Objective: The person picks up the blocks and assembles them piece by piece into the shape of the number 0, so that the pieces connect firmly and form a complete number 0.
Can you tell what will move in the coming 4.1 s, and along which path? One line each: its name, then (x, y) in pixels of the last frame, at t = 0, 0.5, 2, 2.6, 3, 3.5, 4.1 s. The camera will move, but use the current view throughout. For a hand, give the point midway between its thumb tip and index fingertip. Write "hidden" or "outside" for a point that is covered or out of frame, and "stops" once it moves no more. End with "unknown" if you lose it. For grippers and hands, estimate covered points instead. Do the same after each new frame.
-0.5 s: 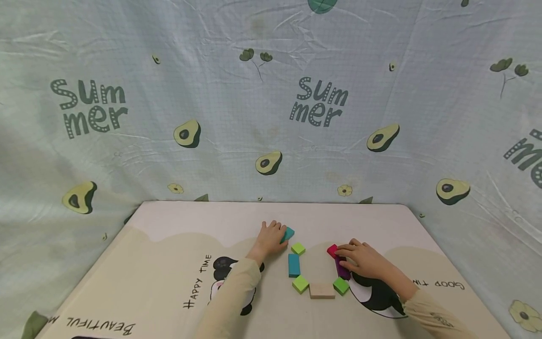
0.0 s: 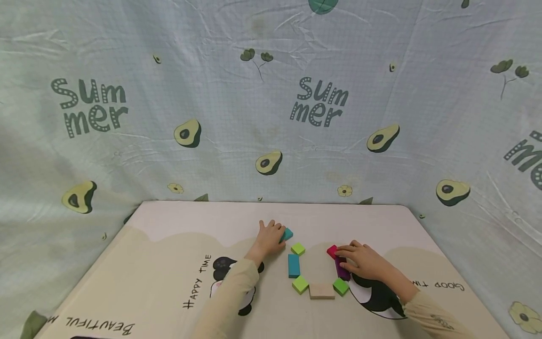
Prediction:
teal rectangular block: (285, 235) (288, 236) (316, 242) (316, 247) (316, 247) (317, 247) hidden
left hand: (282, 235) (283, 235) (310, 242) stops

